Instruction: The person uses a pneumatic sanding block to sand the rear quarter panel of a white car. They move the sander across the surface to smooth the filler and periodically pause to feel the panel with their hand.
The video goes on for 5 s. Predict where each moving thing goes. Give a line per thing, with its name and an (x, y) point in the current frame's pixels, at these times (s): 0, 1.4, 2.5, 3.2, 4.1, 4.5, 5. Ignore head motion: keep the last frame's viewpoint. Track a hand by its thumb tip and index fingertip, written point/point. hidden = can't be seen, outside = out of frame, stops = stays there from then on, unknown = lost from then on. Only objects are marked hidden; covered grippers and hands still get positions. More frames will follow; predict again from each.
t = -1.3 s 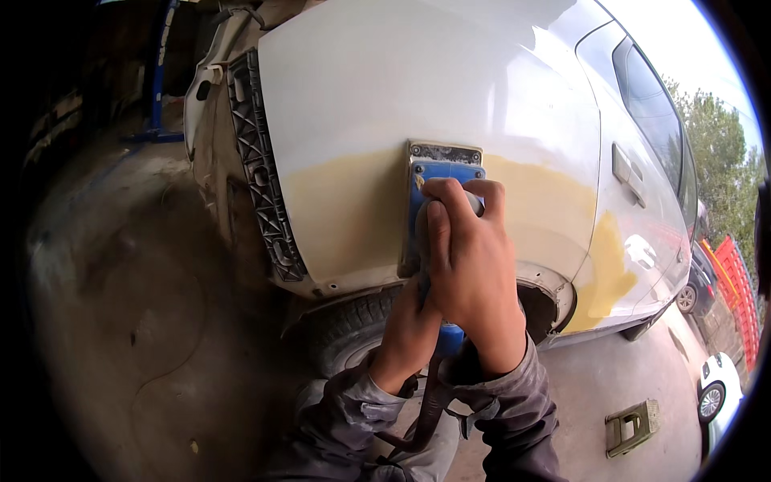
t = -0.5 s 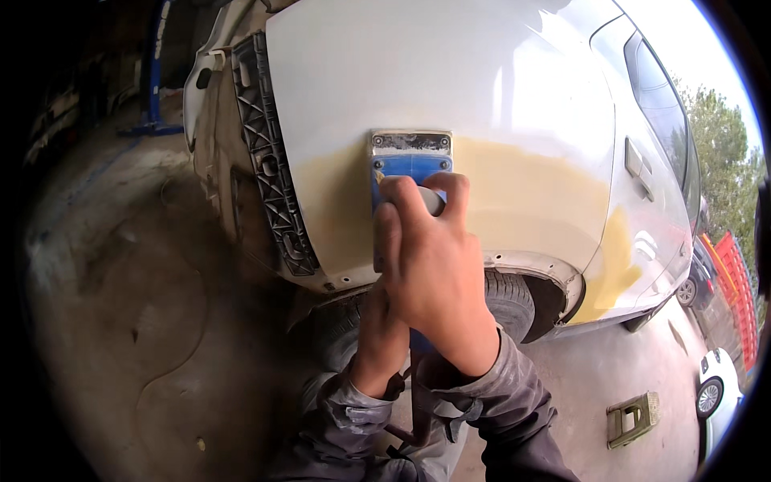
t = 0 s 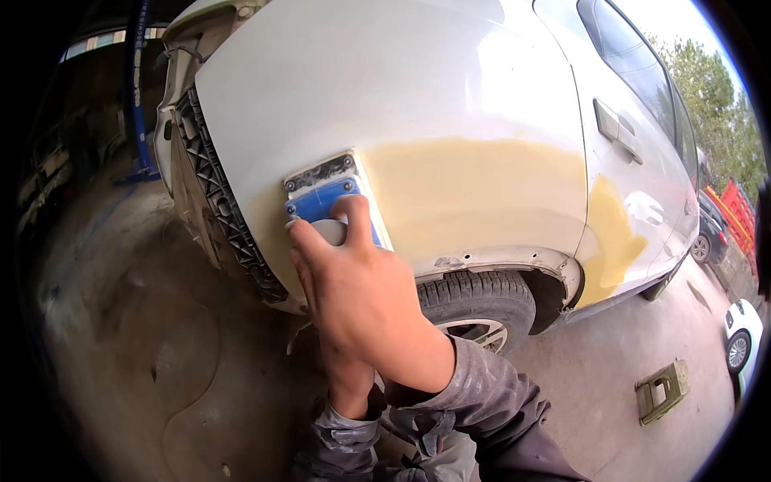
blue pneumatic sander: (335, 235) (429, 200) (451, 210) (414, 218) (433, 190) (479, 206) (465, 206)
dark ribbed hose with yellow air line: hidden (452, 416) (442, 417) (444, 426) (479, 415) (490, 408) (478, 408)
left hand: (376, 316)/(356, 285) (485, 283)/(460, 260) (498, 298)/(473, 276) (453, 307)/(433, 271) (463, 271)/(446, 248) (520, 286)/(491, 270) (517, 287)/(490, 271)
right hand: (308, 260)/(305, 234) (444, 186)/(442, 173) (454, 200)/(457, 184) (403, 214)/(420, 197) (429, 180)/(435, 164) (507, 188)/(503, 179) (490, 185)/(488, 179)

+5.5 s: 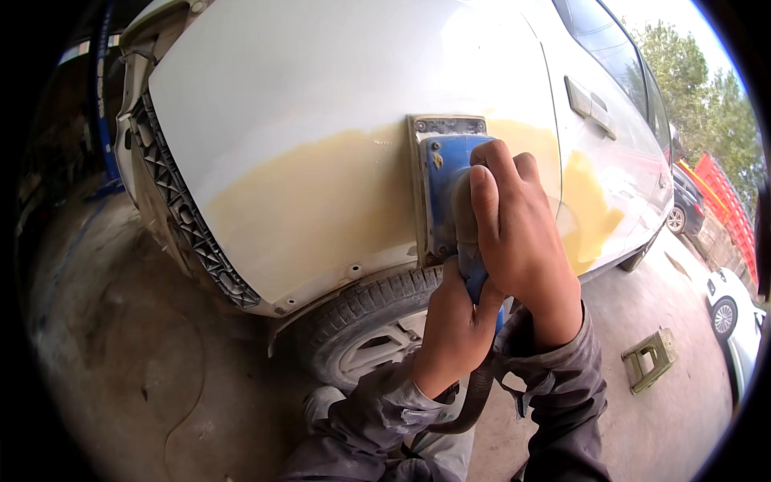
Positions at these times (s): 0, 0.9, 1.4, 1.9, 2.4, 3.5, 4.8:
blue pneumatic sander: (455, 196) (429, 188) (408, 183) (435, 173) (517, 195) (448, 211) (572, 197)
dark ribbed hose with yellow air line: (472, 407) (492, 400) (467, 409) (504, 409) (510, 393) (497, 417) (523, 344)
left hand: (508, 277)/(476, 262) (478, 267)/(452, 245) (448, 272)/(427, 249) (470, 258)/(447, 235) (544, 268)/(526, 258) (499, 291)/(481, 264) (523, 375)/(519, 368)
right hand: (475, 177)/(470, 166) (430, 167)/(445, 157) (405, 168)/(421, 155) (430, 160)/(439, 151) (551, 172)/(540, 173) (458, 202)/(465, 193) (574, 196)/(594, 190)

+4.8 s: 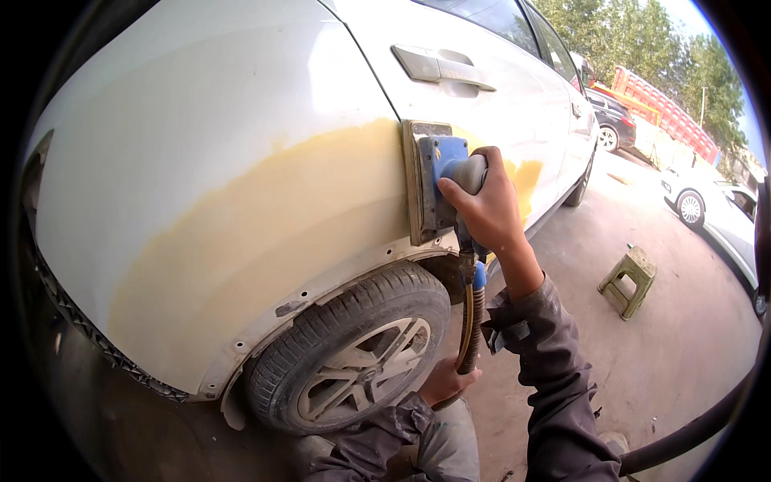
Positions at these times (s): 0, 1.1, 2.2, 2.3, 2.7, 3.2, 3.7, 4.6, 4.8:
blue pneumatic sander: (446, 181) (434, 188) (425, 173) (435, 171) (435, 161) (402, 166) (389, 178) (369, 181) (336, 194)
dark ribbed hose with yellow air line: (469, 340) (469, 381) (481, 395) (483, 398) (476, 392) (480, 391) (476, 397) (470, 392) (464, 393)
left hand: (479, 372)/(475, 364) (372, 442)/(368, 438) (394, 455)/(388, 451) stops
right hand: (445, 180)/(474, 160) (437, 197)/(459, 158) (429, 169)/(460, 139) (435, 164)/(462, 139) (434, 152)/(462, 125) (405, 163)/(436, 129) (392, 175)/(427, 132) (368, 181)/(404, 136) (341, 199)/(376, 144)

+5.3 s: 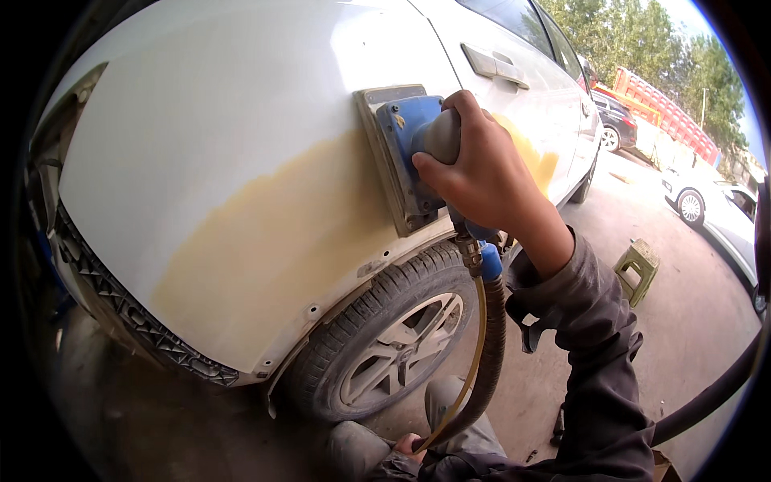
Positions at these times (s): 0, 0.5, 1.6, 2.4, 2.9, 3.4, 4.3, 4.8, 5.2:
blue pneumatic sander: (417, 154) (342, 185) (282, 206) (377, 182) (231, 233) (214, 254) (336, 190) (436, 179) (445, 182)
dark ribbed hose with yellow air line: (488, 376) (475, 398) (474, 417) (490, 383) (483, 400) (486, 406) (458, 418) (489, 383) (504, 378)
right hand: (428, 156)/(452, 112) (356, 210)/(376, 143) (308, 231)/(322, 160) (387, 193)/(410, 135) (259, 268)/(254, 189) (242, 294)/(227, 221) (355, 231)/(368, 176) (448, 191)/(466, 144) (454, 196)/(472, 148)

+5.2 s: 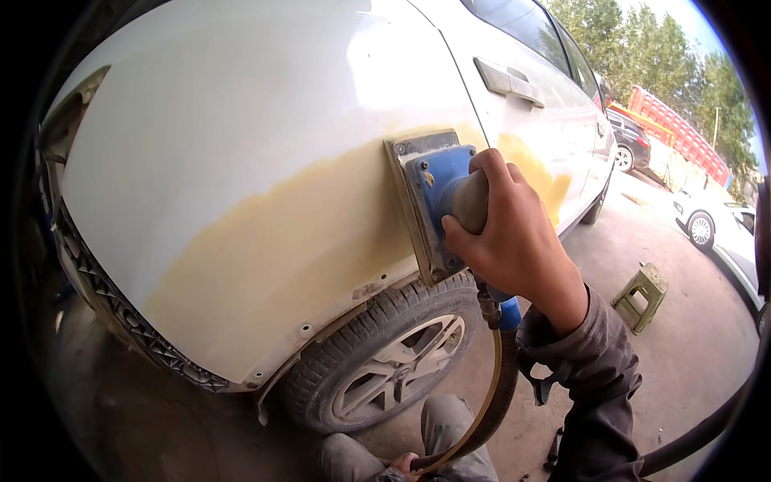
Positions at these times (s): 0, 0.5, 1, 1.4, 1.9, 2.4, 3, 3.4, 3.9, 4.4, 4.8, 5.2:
blue pneumatic sander: (446, 205) (437, 204) (453, 192) (451, 182) (424, 174) (413, 191) (398, 219) (404, 218) (411, 199) (420, 204) (411, 205) (395, 206)
dark ribbed hose with yellow air line: (501, 400) (507, 410) (519, 407) (525, 403) (510, 404) (511, 416) (508, 427) (509, 426) (506, 424) (503, 428) (503, 430) (482, 425)
left hand: (422, 465)/(416, 455) (427, 466)/(420, 458) (428, 467)/(423, 457) (428, 462)/(424, 453) (428, 461)/(424, 453) (429, 467)/(425, 457) (427, 471)/(423, 463) (426, 472)/(423, 463) (426, 472)/(423, 463) (427, 472)/(423, 464) (428, 474)/(424, 466) (434, 474)/(436, 455)
right hand: (454, 221)/(477, 170) (448, 218)/(468, 164) (457, 199)/(476, 151) (456, 191)/(475, 143) (438, 189)/(457, 137) (429, 207)/(447, 149) (412, 249)/(427, 183) (417, 247)/(433, 184) (424, 224)/(444, 167) (435, 219)/(460, 168) (423, 223)/(443, 169) (408, 231)/(430, 169)

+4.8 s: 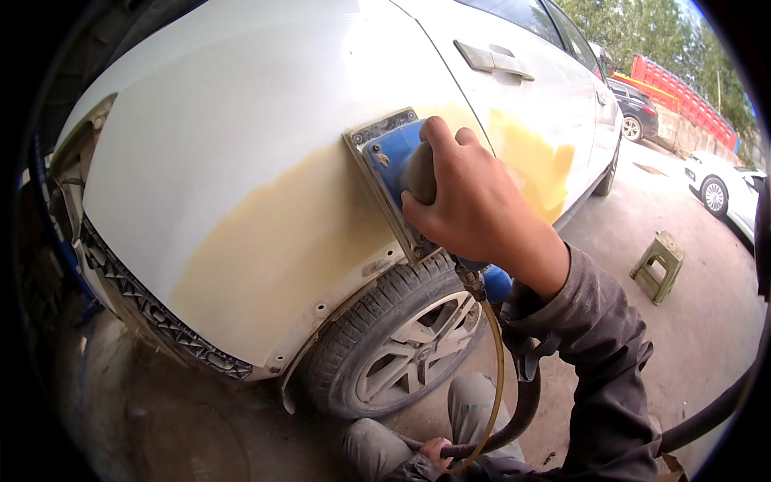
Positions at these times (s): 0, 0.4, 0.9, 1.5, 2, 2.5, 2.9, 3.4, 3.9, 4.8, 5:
blue pneumatic sander: (405, 181) (389, 183) (379, 180) (411, 190) (442, 159) (418, 163) (479, 149) (483, 156) (489, 153) (482, 173) (471, 158)
dark ribbed hose with yellow air line: (526, 407) (505, 402) (501, 365) (511, 348) (510, 345) (526, 349) (534, 328) (538, 326) (537, 335) (545, 340) (545, 336)
left hand: (453, 455)/(449, 447) (459, 455)/(461, 435) (468, 260)/(452, 228) (488, 257)/(466, 225) (508, 219)/(489, 212) (492, 221)/(468, 209) (536, 195)/(519, 207) (543, 204)/(525, 210) (541, 201)/(528, 211) (550, 216)/(525, 213) (549, 202)/(525, 202)
right hand: (417, 196)/(431, 145) (404, 205)/(418, 147) (388, 216)/(400, 149) (418, 221)/(428, 163) (445, 161)/(464, 126) (422, 180)/(440, 133) (487, 148)/(499, 123) (494, 155)/(506, 129) (495, 150)/(508, 126) (492, 175)/(495, 137) (488, 163)/(489, 126)

